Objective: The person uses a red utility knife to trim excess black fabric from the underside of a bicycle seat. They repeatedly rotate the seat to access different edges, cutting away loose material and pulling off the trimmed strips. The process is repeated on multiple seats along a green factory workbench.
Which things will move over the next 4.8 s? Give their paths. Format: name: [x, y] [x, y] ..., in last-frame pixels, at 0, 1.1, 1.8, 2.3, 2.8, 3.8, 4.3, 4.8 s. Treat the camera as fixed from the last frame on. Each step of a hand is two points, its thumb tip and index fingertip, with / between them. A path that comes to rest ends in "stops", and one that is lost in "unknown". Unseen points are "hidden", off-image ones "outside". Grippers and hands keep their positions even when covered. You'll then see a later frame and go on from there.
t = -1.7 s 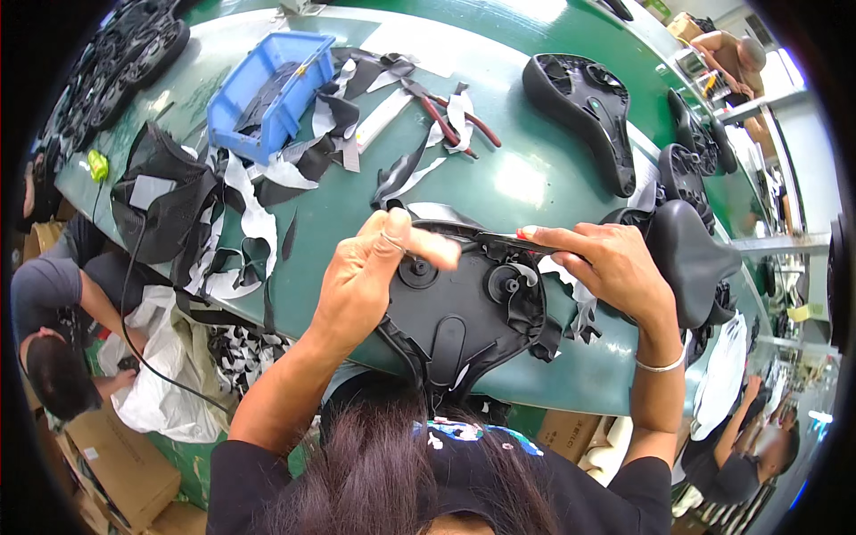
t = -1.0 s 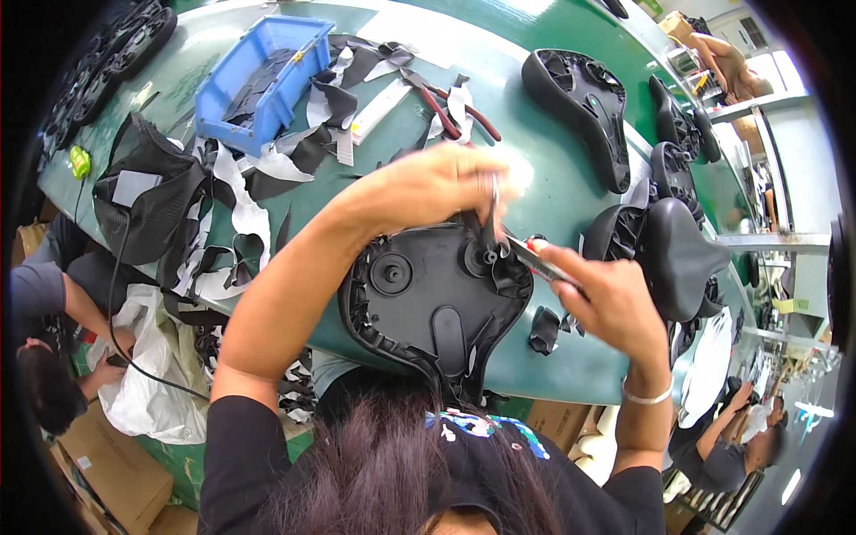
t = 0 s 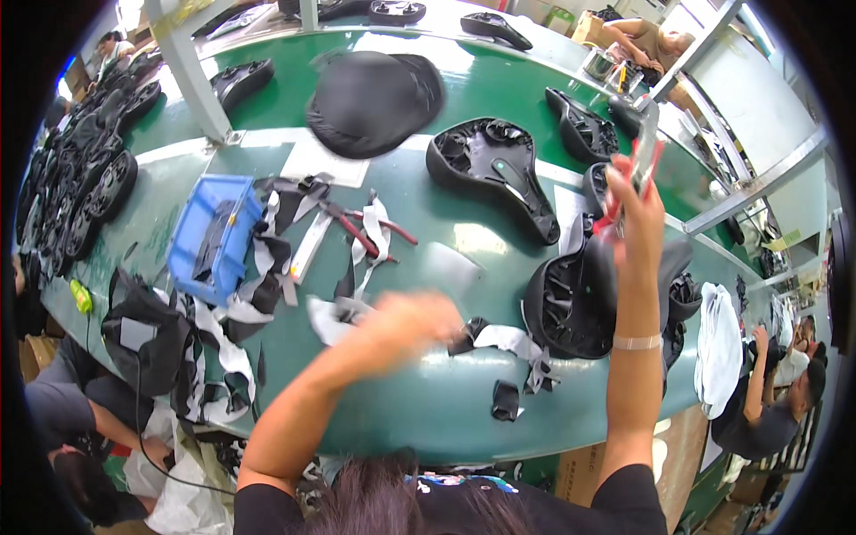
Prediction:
red utility knife: [637, 174] [498, 371] [484, 382] [457, 331] [503, 334] [484, 344] [496, 329] [522, 372]
black bicycle seat with green sticker: [584, 130] [439, 282] [386, 355] [379, 380] [398, 385] [404, 361] [433, 386] [446, 399]
trimmed black fabric strip: hidden hidden hidden hidden hidden hidden [403, 334] [297, 305]
left hand: [433, 339]/[431, 325] [407, 251]/[407, 240] [375, 293]/[374, 297] [336, 348]/[326, 331] [444, 350]/[428, 350] [427, 328]/[431, 297] [333, 320]/[378, 332] [268, 331]/[269, 302]
right hand: [609, 176]/[615, 166] [486, 390]/[487, 356] [497, 409]/[490, 372] [462, 358]/[478, 308] [488, 369]/[500, 314] [496, 376]/[496, 334] [530, 338]/[499, 320] [547, 395]/[528, 359]

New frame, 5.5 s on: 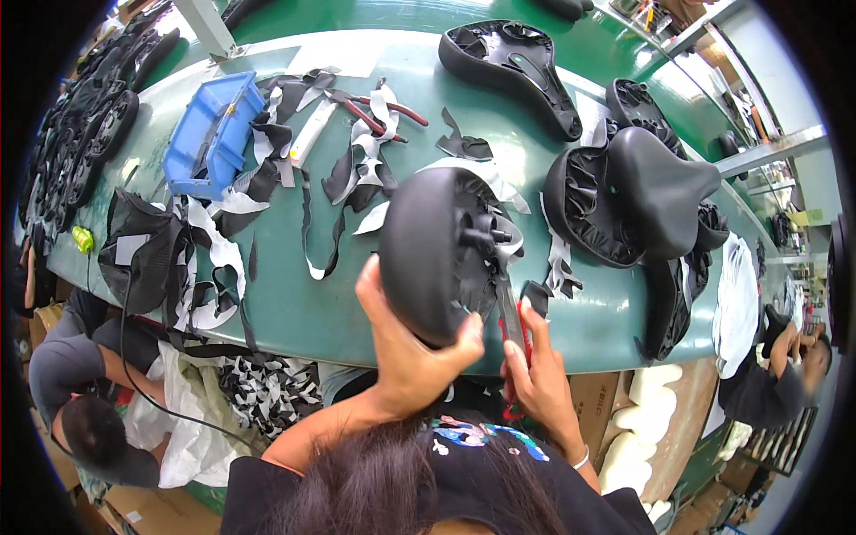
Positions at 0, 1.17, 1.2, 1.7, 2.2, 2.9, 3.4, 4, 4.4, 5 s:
red utility knife: [512, 328] [535, 197] [536, 231] [587, 207] outside outside [422, 328] [502, 287] [480, 224] [524, 244]
black bicycle seat with green sticker: [445, 257] [394, 138] [379, 132] outside stops
black bicycle seat: [567, 7] [567, 7] [567, 7] [567, 7] outside outside [431, 217] [395, 246] [382, 278] [399, 286]
left hand: [463, 310]/[384, 244] [329, 152]/[327, 134] [309, 145]/[314, 128] [362, 19]/[387, 25] [500, 177]/[495, 177] [462, 126]/[460, 124] [399, 158]/[404, 166] [361, 179]/[363, 188] [335, 241]/[326, 229] [457, 236]/[436, 236]
right hand: [507, 348]/[521, 303] [480, 234]/[502, 206] [499, 259]/[516, 232] [557, 220]/[559, 195] outside outside [448, 336]/[436, 283] [508, 321]/[509, 269] [478, 257]/[503, 200] [528, 270]/[522, 216]

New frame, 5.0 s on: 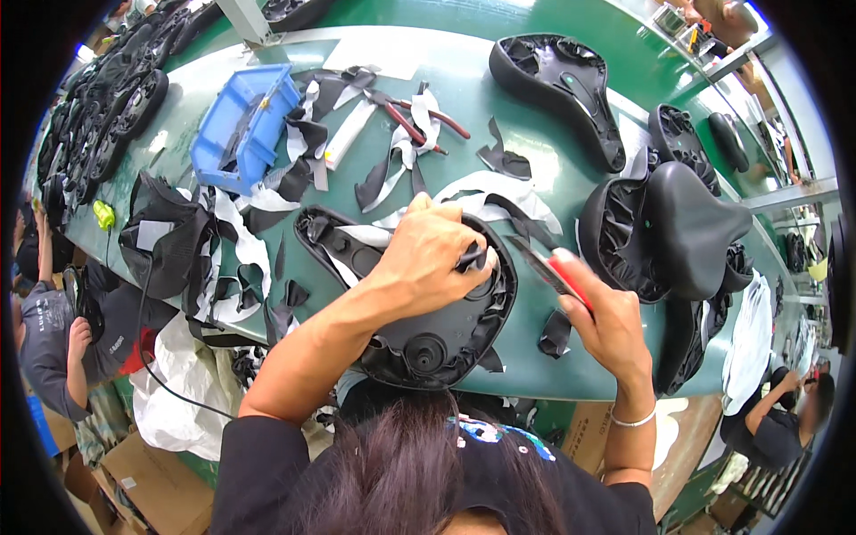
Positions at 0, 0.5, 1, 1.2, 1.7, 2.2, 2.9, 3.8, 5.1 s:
red utility knife: [555, 276] [519, 295] [518, 280] [516, 316] [540, 255] [568, 299] [580, 370] [683, 93] [562, 273]
black bicycle seat: [428, 305] [423, 283] [423, 280] [417, 267] [417, 267] [450, 323] [442, 6] stops
black bicycle seat with green sticker: [728, 140] [728, 140] [728, 140] [728, 140] [728, 140] [728, 140] [728, 140] [667, 82] [446, 265]
trimmed black fabric strip: hidden hidden [493, 223] [449, 202] [341, 219] [485, 243] [393, 193] [403, 192] hidden
left hand: [491, 262]/[469, 259] [395, 152]/[424, 189] [466, 178]/[458, 175] [399, 114]/[420, 143] [208, 184]/[238, 271] [477, 253]/[465, 247] [356, 128]/[355, 117] [531, 211]/[523, 213] [479, 178]/[465, 179]
right hand: [556, 301]/[557, 248] [521, 342]/[536, 289] [533, 319]/[534, 263] [535, 350]/[532, 298] [578, 280]/[543, 243] [584, 326]/[569, 276] [539, 391]/[574, 344] [675, 73]/[678, 80] [570, 301]/[549, 264]

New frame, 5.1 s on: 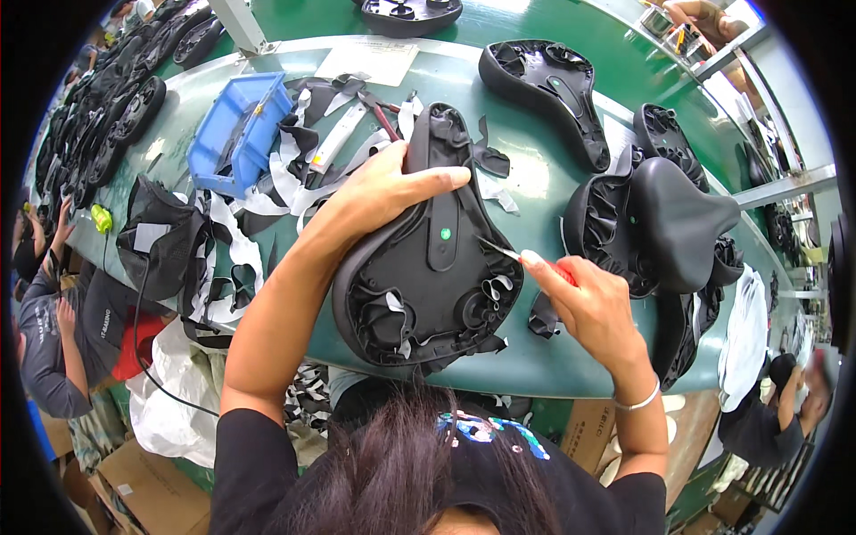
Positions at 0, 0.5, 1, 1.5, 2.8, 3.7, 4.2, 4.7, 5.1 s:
red utility knife: [546, 266] [531, 350] [547, 213] [506, 272] [514, 241] [518, 307] [515, 306] [522, 340] [630, 226]
black bicycle seat with green sticker: [431, 261] [412, 291] [414, 294] [401, 290] [411, 289] [419, 311] [419, 311] [419, 311] [409, 279]
trimmed black fabric strip: hidden hidden hidden hidden hidden [434, 217] [323, 219] [410, 214] [372, 190]
left hand: [460, 175]/[448, 178] [369, 223]/[363, 218] [405, 253]/[388, 204] [448, 225]/[454, 243] [398, 221]/[382, 221] [401, 166]/[403, 173] [245, 142]/[263, 173] [337, 84]/[352, 130] [378, 197]/[375, 200]
right hand: [555, 294]/[531, 257] [520, 365]/[550, 319] [512, 249]/[530, 203] [519, 308]/[510, 261] [495, 279]/[508, 232] [546, 338]/[529, 289] [541, 333]/[519, 287] [528, 366]/[529, 316] [592, 234]/[611, 216]

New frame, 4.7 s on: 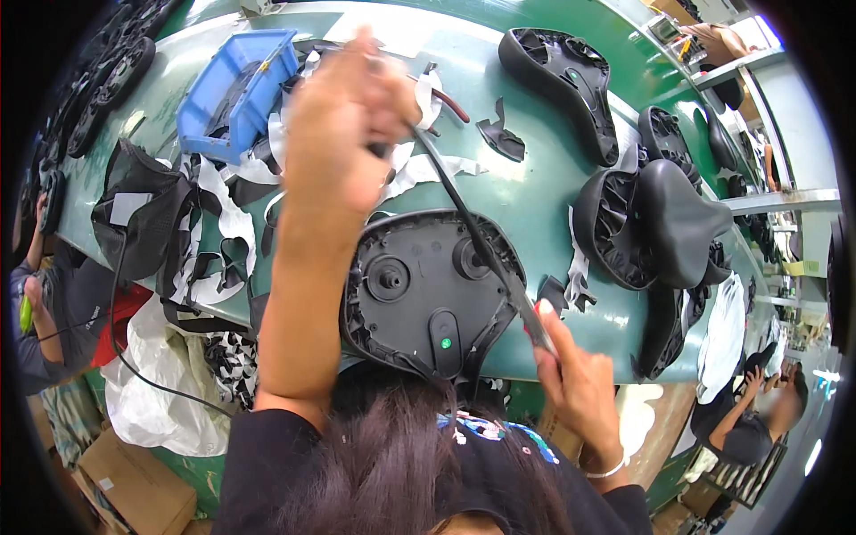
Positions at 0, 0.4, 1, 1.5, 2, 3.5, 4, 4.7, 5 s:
red utility knife: [535, 325] [648, 223] [556, 87] [516, 229] [515, 284] [512, 263] [527, 216] [540, 213] [530, 211]
black bicycle seat with green sticker: [431, 294] [425, 257] outside hidden hidden hidden hidden hidden hidden
black bicycle seat with green sticker: [563, 80] [563, 80] [560, 75] [414, 254] [411, 248] [411, 268] [434, 253] [450, 271] [450, 279]
trimmed black fabric strip: [448, 187] [389, 160] [392, 297] hidden hidden hidden hidden hidden hidden
trimmed black fabric strip: hidden hidden hidden hidden hidden hidden [447, 169] [453, 255] [390, 224]
left hand: [384, 36]/[393, 88] [398, 166]/[389, 171] [359, 324]/[361, 302] [393, 182]/[405, 192] [402, 170]/[399, 176] [459, 181]/[472, 157] [391, 126]/[421, 150] [487, 325]/[455, 316] [350, 249]/[340, 293]
right hand: [539, 352]/[545, 302] [612, 227]/[629, 211] [540, 77]/[548, 73] [505, 253]/[505, 214] [525, 320]/[523, 268] [519, 293]/[529, 240] [545, 242]/[523, 204] [566, 238]/[526, 206] [555, 218]/[513, 198]

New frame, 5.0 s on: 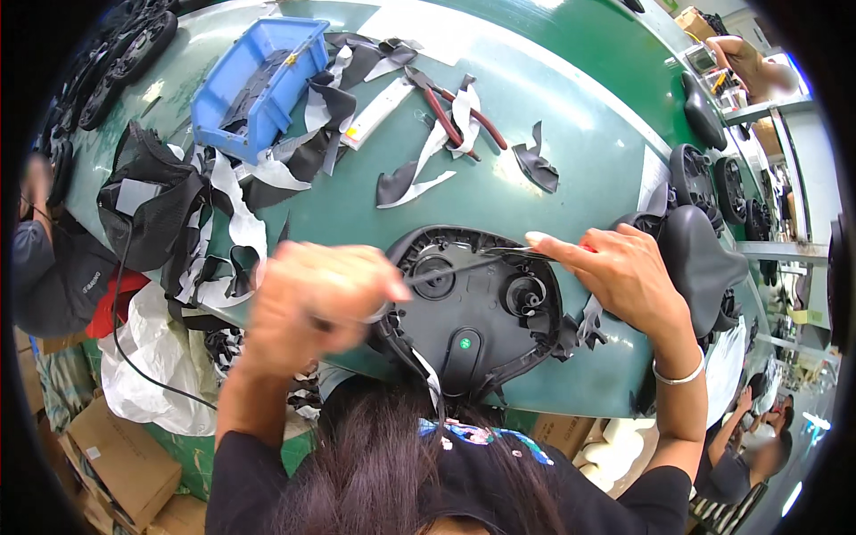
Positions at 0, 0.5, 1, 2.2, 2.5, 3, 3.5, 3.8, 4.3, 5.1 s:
red utility knife: [555, 251] [566, 304] [558, 357] [687, 109] [664, 68] [541, 350] [587, 281] [535, 354] [612, 244] [555, 286]
black bicycle seat: [704, 111] [704, 111] [704, 111] [678, 72] [658, 50] [487, 217] [483, 238] [454, 262] [458, 295] [481, 294]
trimmed black fabric strip: [421, 278] [473, 250] [474, 222] hidden hidden hidden hidden hidden hidden hidden
left hand: [380, 311]/[361, 340] [467, 230]/[454, 219] [291, 43]/[320, 89] [549, 196]/[541, 193] [548, 185]/[540, 185] [483, 140]/[489, 158] [528, 177]/[506, 160] [456, 197]/[433, 183] [436, 250]/[410, 191] [539, 226]/[536, 201]
right hand: [578, 261]/[540, 237] [584, 333]/[576, 286] [559, 386]/[574, 335] [684, 90]/[691, 95] [661, 56]/[664, 57] [544, 352]/[541, 316] [591, 302]/[578, 264] [527, 372]/[553, 331] [574, 271]/[604, 224] [560, 317]/[574, 271]

